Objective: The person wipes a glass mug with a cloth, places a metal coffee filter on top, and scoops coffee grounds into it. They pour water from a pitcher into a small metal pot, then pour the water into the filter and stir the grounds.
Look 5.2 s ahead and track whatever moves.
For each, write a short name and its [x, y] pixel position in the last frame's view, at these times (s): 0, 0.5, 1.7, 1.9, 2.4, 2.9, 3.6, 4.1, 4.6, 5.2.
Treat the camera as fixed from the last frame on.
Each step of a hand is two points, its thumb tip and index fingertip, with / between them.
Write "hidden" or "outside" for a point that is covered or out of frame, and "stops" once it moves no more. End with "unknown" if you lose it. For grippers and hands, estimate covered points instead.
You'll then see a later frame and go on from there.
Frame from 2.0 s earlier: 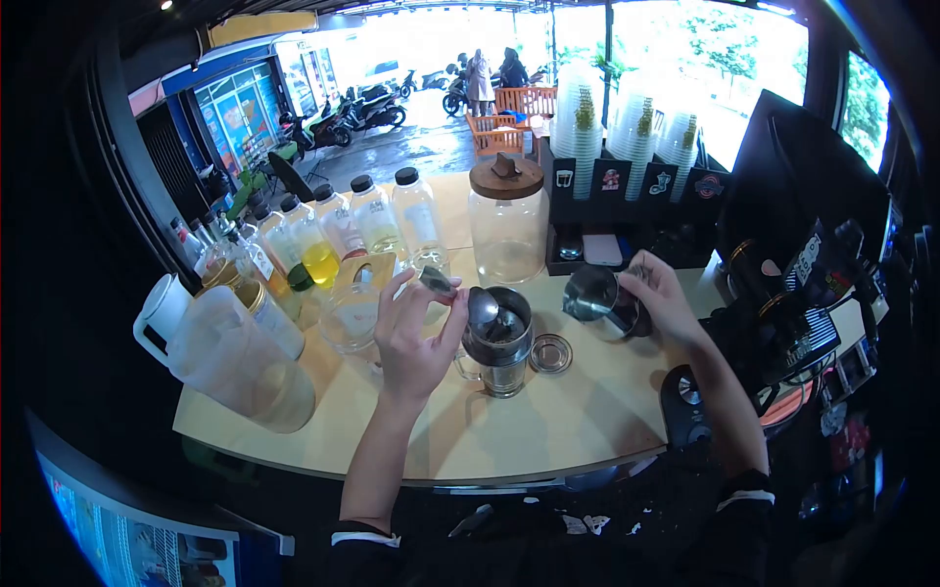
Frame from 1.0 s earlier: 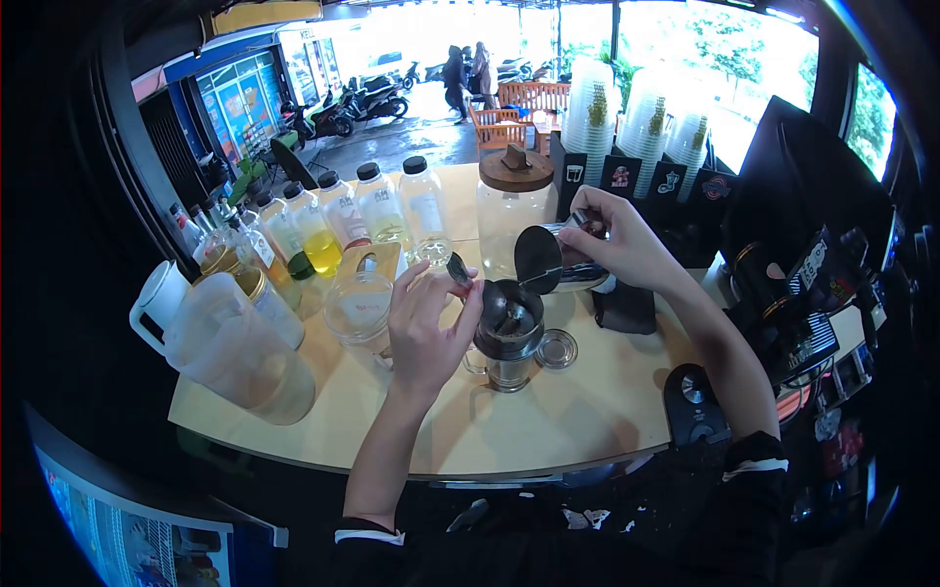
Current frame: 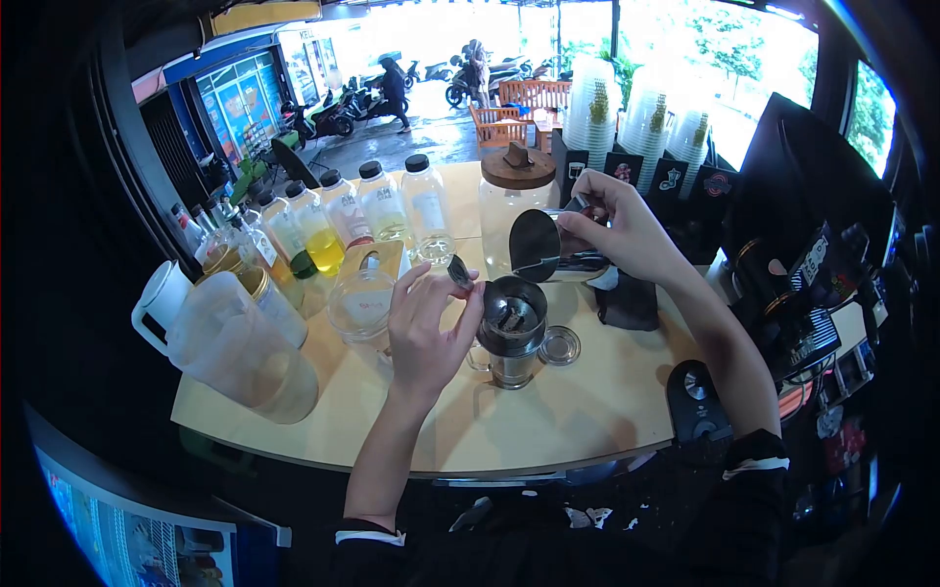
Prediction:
small steel pouring pot: [555, 247] [564, 246] [574, 258] [574, 259] [573, 259] [565, 254] [567, 278] [610, 287] [606, 325] [603, 334]
metal spoon: [472, 286] [471, 287] [475, 288] [476, 289] [476, 288] [473, 289] [476, 286] [480, 286] [487, 291] [575, 307]
left hand: [475, 284]/[471, 278] [475, 283]/[469, 281] [479, 286]/[475, 282] [480, 286]/[476, 282] [478, 287]/[474, 285] [477, 286]/[473, 283] [482, 285]/[473, 281] [488, 286]/[474, 283] [491, 287]/[479, 283] [542, 300]/[548, 291]
right hand: [561, 215]/[582, 210] [567, 218]/[589, 212] [578, 234]/[595, 226] [580, 233]/[597, 228] [578, 231]/[592, 225] [571, 228]/[590, 222] [573, 254]/[593, 247] [624, 260]/[640, 264] [631, 306]/[636, 313] [592, 322]/[591, 267]

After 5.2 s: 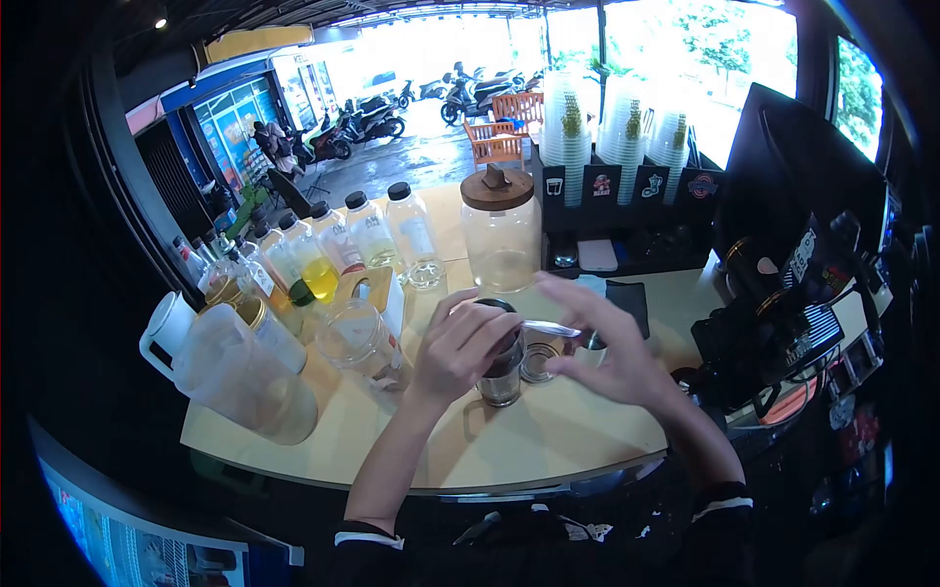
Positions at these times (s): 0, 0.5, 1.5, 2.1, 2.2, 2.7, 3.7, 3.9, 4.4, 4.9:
metal spoon: [540, 327] [513, 352] [520, 331] [524, 301] [521, 305] [524, 304] [599, 322] [580, 350] [569, 381] [565, 398]
metal coffee filter cup: [499, 329] [488, 331] [487, 321] [492, 327] [492, 325] [494, 325] [481, 321] [483, 319] [484, 326] [489, 336]
left hand: [507, 323]/[512, 314] [502, 365]/[474, 294] [487, 355]/[482, 289] [486, 355]/[490, 294] [484, 354]/[491, 293] [484, 356]/[493, 292] [494, 351]/[464, 274] [496, 348]/[465, 277] [503, 350]/[466, 286] [501, 364]/[476, 296]
right hand: [557, 342]/[551, 288] [527, 372]/[519, 355] [558, 303]/[540, 305] [536, 263]/[529, 278] [532, 268]/[525, 281] [538, 263]/[526, 278] [663, 321]/[647, 319] [616, 365]/[608, 359] [582, 406]/[575, 394] [577, 420]/[567, 404]

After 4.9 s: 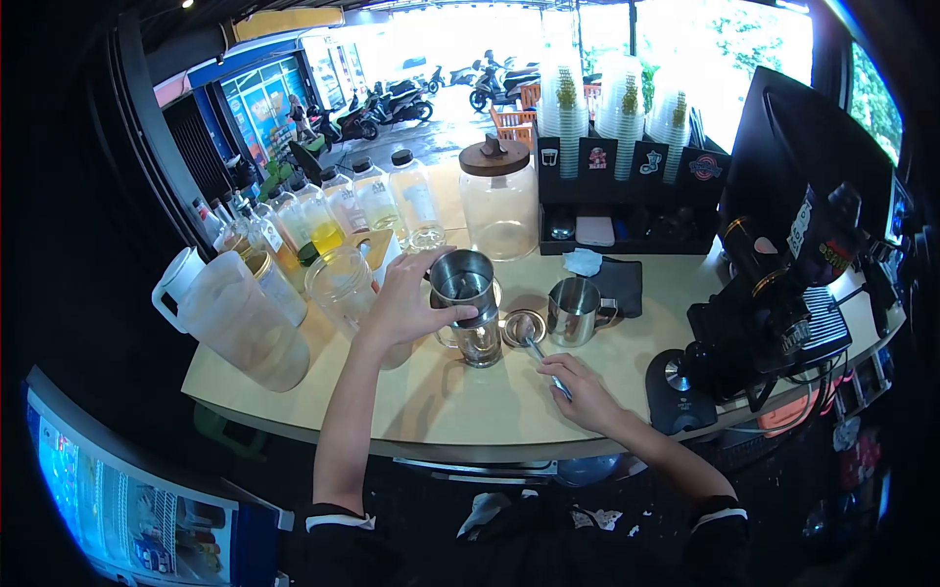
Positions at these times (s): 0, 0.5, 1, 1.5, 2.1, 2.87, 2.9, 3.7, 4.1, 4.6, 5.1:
clear plastic jar of coffee grounds: [348, 295] [348, 295] [348, 295] [380, 306] stops
white plastic spoon: hidden hidden hidden hidden [354, 327] [337, 308] [337, 306] [359, 302] [365, 282] [484, 262] [503, 273]
left hand: [470, 312]/[453, 245] [474, 322]/[455, 249] [328, 292]/[278, 251] [394, 340]/[358, 287] [397, 341]/[355, 288] [395, 342]/[353, 292] [395, 342]/[352, 292] [396, 351]/[353, 302] [396, 351]/[354, 303] [400, 353]/[363, 303] [402, 353]/[369, 305]
right hand: [553, 386]/[543, 368] [548, 378]/[541, 356] [421, 287]/[418, 273] [352, 300]/[358, 299] [359, 319]/[355, 313] [349, 285]/[353, 286] [350, 282]/[354, 284] [396, 280]/[393, 284] [404, 267]/[408, 272] [518, 265]/[529, 263] [533, 279]/[542, 275]

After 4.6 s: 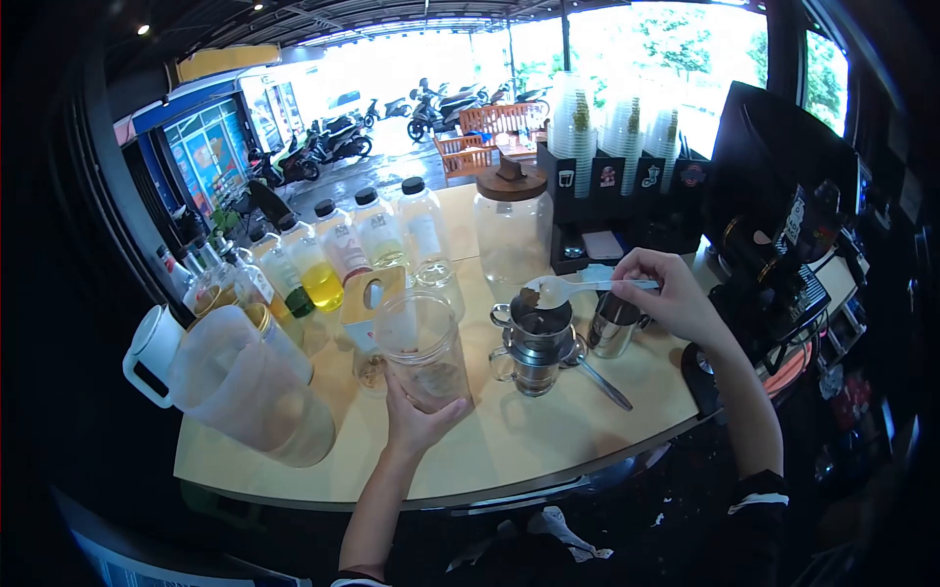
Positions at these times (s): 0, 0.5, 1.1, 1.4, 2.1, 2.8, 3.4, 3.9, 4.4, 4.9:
small steel pouring pot: [613, 326] [613, 326] [613, 326] [613, 326] [613, 326] [613, 326] [613, 326] [613, 326] [615, 324] [635, 290]
clear plastic jar of coffee grounds: [421, 349] [421, 353] [420, 352] [420, 352] [419, 352] [423, 351] [421, 349] [424, 312] [434, 309] [434, 309]
white plastic spoon: [577, 288] [588, 296] [593, 290] [595, 290] [591, 307] [527, 281] [440, 348] [440, 348] hidden hidden
left hand: [462, 398]/[406, 350] [460, 398]/[411, 351] [460, 401]/[406, 351] [460, 400]/[409, 352] [458, 399]/[415, 356] [462, 399]/[408, 353] [462, 401]/[411, 353] [461, 356]/[396, 323] [505, 367]/[465, 323] [540, 362]/[488, 301]
right hand: [615, 285]/[618, 283] [621, 297]/[624, 292] [627, 294]/[631, 286] [628, 294]/[633, 286] [633, 308]/[634, 300] [588, 284]/[586, 273] [488, 328]/[478, 314] [637, 311]/[640, 295] [641, 310]/[643, 318] [654, 268]/[662, 273]

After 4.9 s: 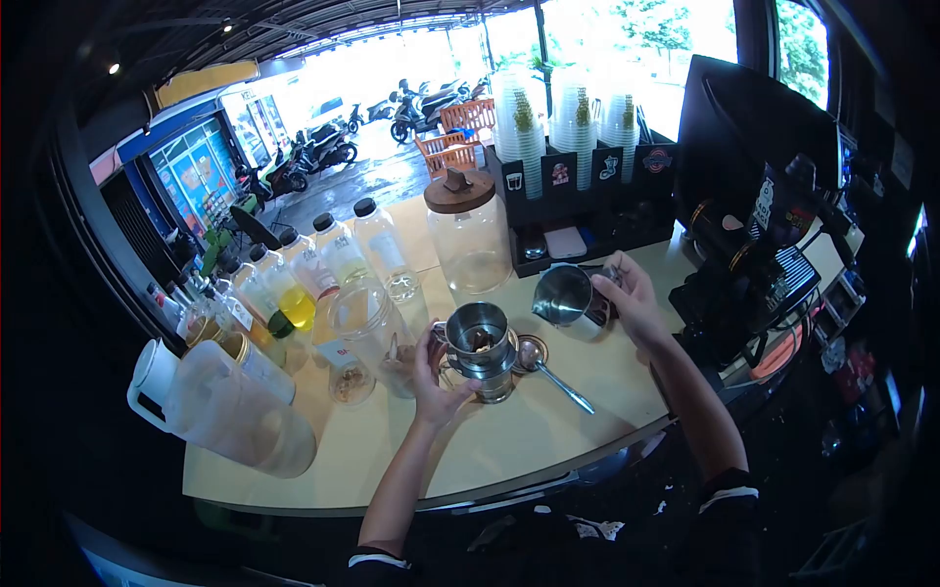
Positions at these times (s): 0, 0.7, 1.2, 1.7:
small steel pouring pot: [571, 299] [484, 292] [474, 283] [475, 282]
left hand: [481, 375]/[431, 318] [476, 372]/[449, 333] stops
right hand: [593, 273]/[604, 277] [508, 255]/[527, 244] [497, 251]/[520, 238] [500, 249]/[521, 236]

